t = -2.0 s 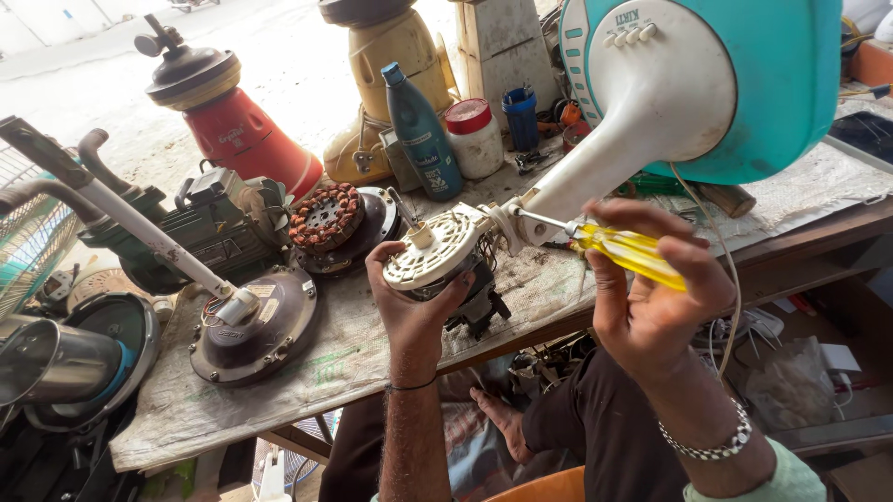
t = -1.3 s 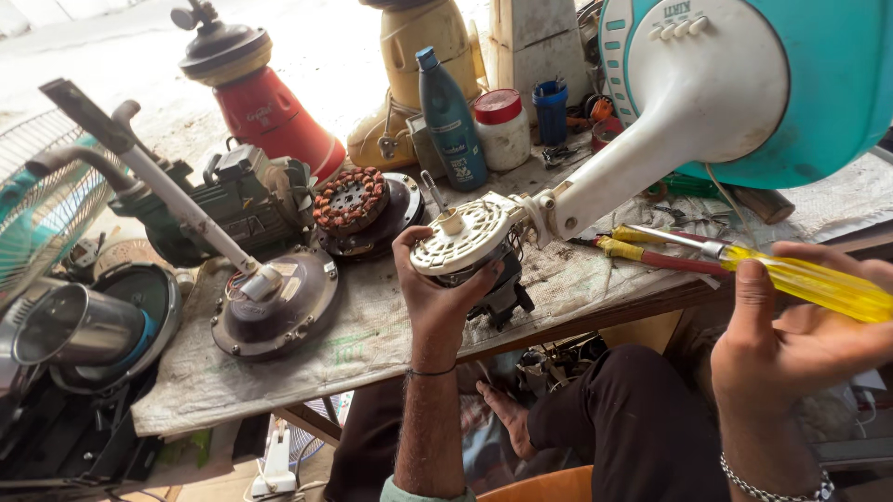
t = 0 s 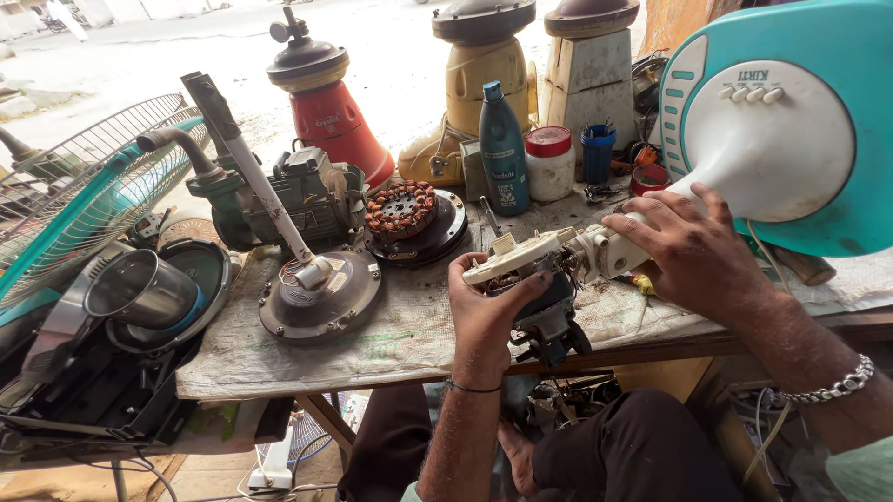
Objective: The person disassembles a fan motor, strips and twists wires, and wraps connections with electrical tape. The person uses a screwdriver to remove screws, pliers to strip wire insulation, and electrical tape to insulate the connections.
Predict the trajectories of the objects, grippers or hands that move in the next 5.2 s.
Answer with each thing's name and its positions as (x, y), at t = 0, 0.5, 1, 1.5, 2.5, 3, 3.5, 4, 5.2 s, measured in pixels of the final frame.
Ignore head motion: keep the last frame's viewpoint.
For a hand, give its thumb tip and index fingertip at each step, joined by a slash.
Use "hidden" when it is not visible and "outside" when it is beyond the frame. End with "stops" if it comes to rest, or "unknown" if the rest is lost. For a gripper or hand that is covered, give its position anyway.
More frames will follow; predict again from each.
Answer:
teal and white fan stand: (746, 160) (770, 166) (731, 161) (736, 166) (773, 187) (758, 196) (740, 194) (690, 197) (770, 208)
fan motor with white vented plate: (530, 286) (532, 293) (533, 289) (543, 292) (521, 319) (511, 319) (506, 316) (487, 326) (485, 315)
left hand: (542, 276)/(490, 252) (548, 292)/(490, 256) (554, 340)/(497, 268) (578, 332)/(505, 262) (514, 302)/(474, 278) (506, 305)/(464, 281) (499, 303)/(458, 281) (469, 302)/(461, 288) (505, 366)/(428, 259)
right hand: (646, 267)/(612, 217) (642, 275)/(617, 225) (655, 306)/(614, 224) (648, 299)/(621, 225) (632, 319)/(609, 257) (565, 327)/(562, 317) (563, 314)/(561, 316) (538, 324)/(531, 323) (618, 269)/(626, 232)

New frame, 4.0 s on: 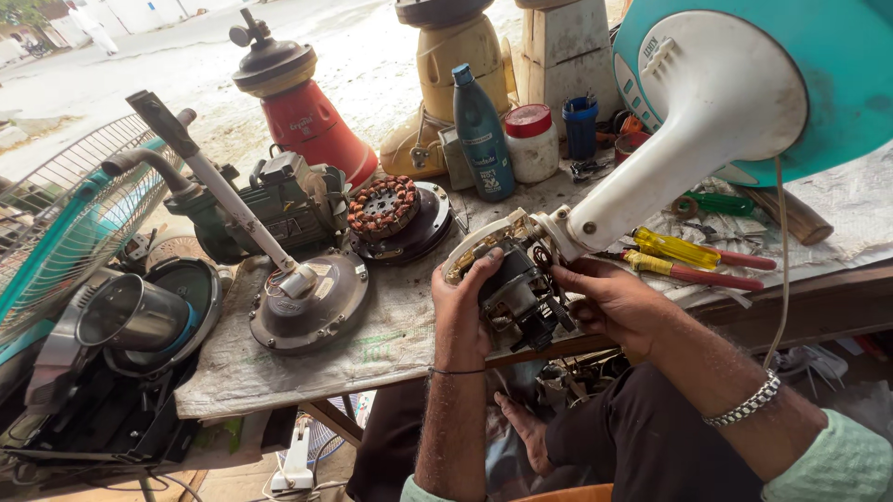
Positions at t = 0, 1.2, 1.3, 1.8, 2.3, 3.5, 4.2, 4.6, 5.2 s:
teal and white fan stand: (705, 125) (782, 121) (785, 121) (790, 137) (805, 116) (808, 124) (797, 129) outside outside
fan motor with white vented plate: (511, 279) (503, 259) (503, 259) (499, 283) (544, 303) (517, 284) (516, 287) (533, 312) (565, 329)
bundle of coloured wires: hidden hidden hidden hidden hidden (493, 243) (493, 243) (512, 254) (533, 264)
left hand: (493, 254)/(482, 245) (537, 305)/(457, 210) (522, 301)/(456, 218) (509, 340)/(462, 235) (548, 356)/(544, 271) (513, 344)/(530, 310) (530, 342)/(525, 323) (594, 318)/(534, 274) (552, 275)/(555, 269)
right hand: (559, 272)/(551, 274) (636, 209)/(641, 170) (650, 187)/(634, 165) (625, 212)/(613, 193) (659, 226)/(626, 188) (640, 219)/(621, 169) (555, 233)/(538, 215) (541, 256)/(529, 245) (609, 243)/(579, 202)

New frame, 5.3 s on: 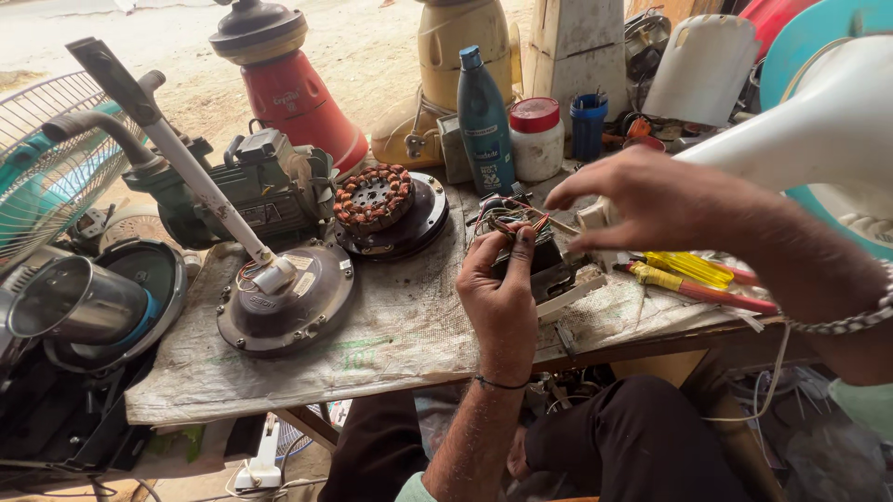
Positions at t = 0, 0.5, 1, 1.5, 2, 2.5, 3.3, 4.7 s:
fan motor with white vented plate: (547, 261) (550, 273) (548, 272) (522, 215) stops
bundle of coloured wires: (519, 223) (522, 226) (514, 229) (515, 230) (544, 227) (531, 232) (525, 231) (555, 227)
left hand: (528, 233)/(532, 226) (548, 250)/(536, 238) (521, 253)/(513, 245) (502, 247)/(491, 236) (526, 236)/(545, 248) (571, 256)/(580, 238) (561, 239)/(572, 250) (574, 234)/(588, 212)
right hand: (576, 248)/(549, 198) (551, 248)/(547, 217) (545, 239)/(546, 225) (556, 237)/(555, 231) (571, 150)/(566, 138) (573, 310)/(537, 294) (541, 244)/(525, 224) (594, 164)/(585, 160)

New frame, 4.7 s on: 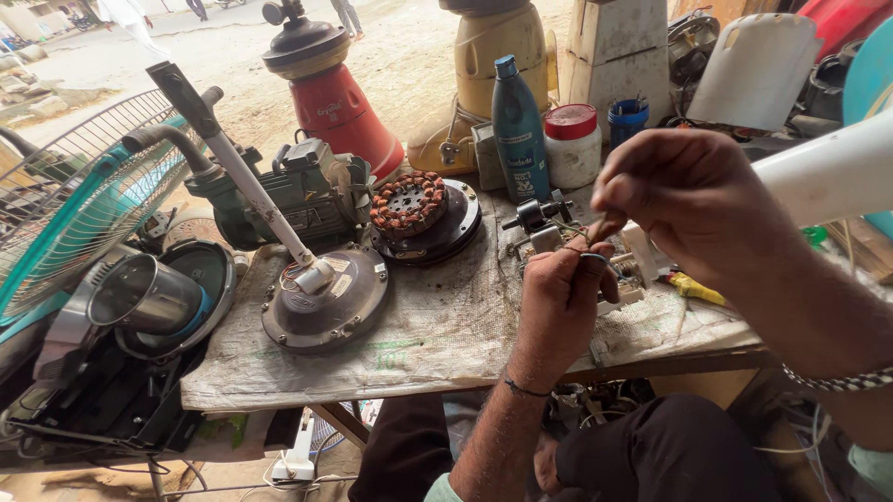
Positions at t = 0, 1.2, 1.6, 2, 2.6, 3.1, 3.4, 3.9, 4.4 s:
bundle of coloured wires: (586, 244) (583, 246) (583, 236) (606, 243) (591, 243) (571, 248) (560, 249) stops
left hand: (606, 251)/(621, 228) (608, 247)/(622, 234) (613, 247)/(617, 271) (614, 248)/(631, 216) (601, 257)/(608, 225) (579, 252)/(597, 231) (580, 251)/(586, 242) (582, 250)/(589, 243) (580, 254)/(582, 245)
right hand: (627, 182)/(617, 177) (622, 324)/(597, 226) (587, 242)/(588, 224) (720, 144)/(717, 137) (606, 242)/(597, 216) (634, 217)/(635, 190) (616, 252)/(611, 213) (619, 222)/(618, 217) (580, 250)/(577, 201)

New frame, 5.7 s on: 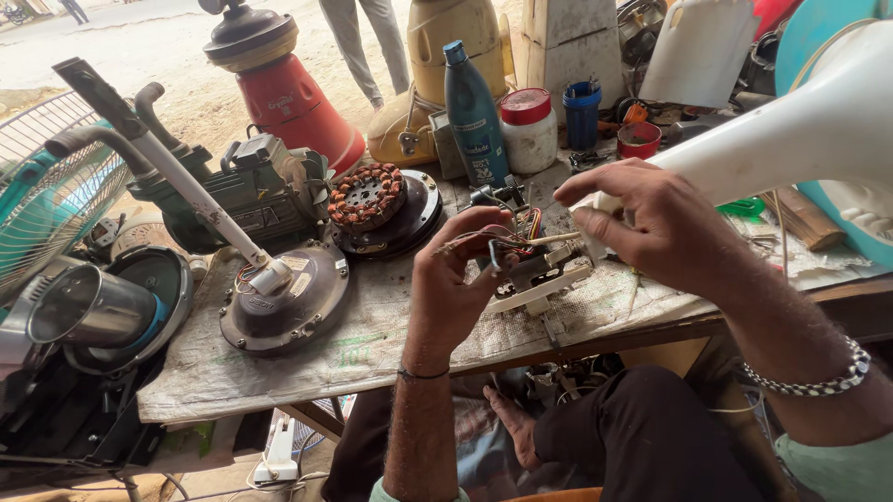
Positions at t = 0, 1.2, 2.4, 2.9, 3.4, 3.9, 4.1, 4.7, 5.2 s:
teal and white fan stand: (823, 125) (823, 125) (843, 110) (847, 110) (874, 122) outside outside outside (865, 131)
bundle of coloured wires: (502, 240) (498, 275) (508, 284) (508, 284) (508, 284) (508, 284) (508, 284) (508, 284) (512, 187)
left hand: (517, 259)/(502, 213) (497, 221)/(481, 220) (502, 223)/(491, 219) (504, 224)/(490, 220) (504, 226)/(493, 223) (510, 229)/(499, 227) (502, 231)/(493, 227) (506, 229)/(496, 238) (513, 226)/(506, 232)
right hand: (581, 219)/(567, 198) (559, 271)/(544, 225) (638, 230)/(588, 176) (631, 235)/(588, 173) (686, 206)/(639, 144) (709, 220)/(656, 157) (719, 229)/(649, 171) (713, 230)/(647, 186) (580, 234)/(563, 216)

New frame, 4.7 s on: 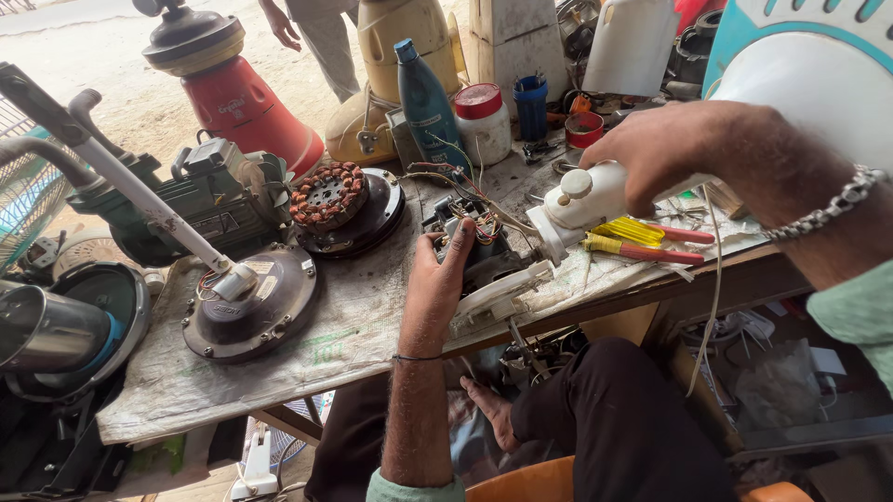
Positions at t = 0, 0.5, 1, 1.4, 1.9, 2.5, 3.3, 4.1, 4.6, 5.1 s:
teal and white fan stand: (795, 98) (766, 119) stops
fan motor with white vented plate: (481, 261) (494, 256) (500, 259) (506, 259) (515, 248) (497, 256) (466, 287) (494, 343) (503, 340) (503, 328)
bundle of coloured wires: (460, 184) (474, 184) (485, 174) (517, 169) (485, 166) (487, 255) stops
wooden-handled hammer: (655, 121) (655, 121) (655, 121) (655, 121) (655, 121) (655, 121) (655, 121) (655, 121) (655, 121) (671, 155)
left hand: (466, 226)/(457, 236) (472, 222)/(466, 229) (485, 230)/(470, 237) (491, 233)/(467, 234) (501, 228)/(472, 231) (482, 232)/(458, 231) (451, 262)/(432, 259) (476, 312)/(471, 312) (483, 310)/(477, 311) (476, 296)/(482, 302)
right hand: (652, 214)/(592, 177) (535, 227)/(518, 210) (529, 231)/(530, 213) (526, 217)/(523, 194) (537, 217)/(529, 189) (609, 269)/(625, 234) (625, 361)/(647, 329) (762, 273)/(773, 253) (743, 277)/(776, 260) (742, 282)/(750, 259)

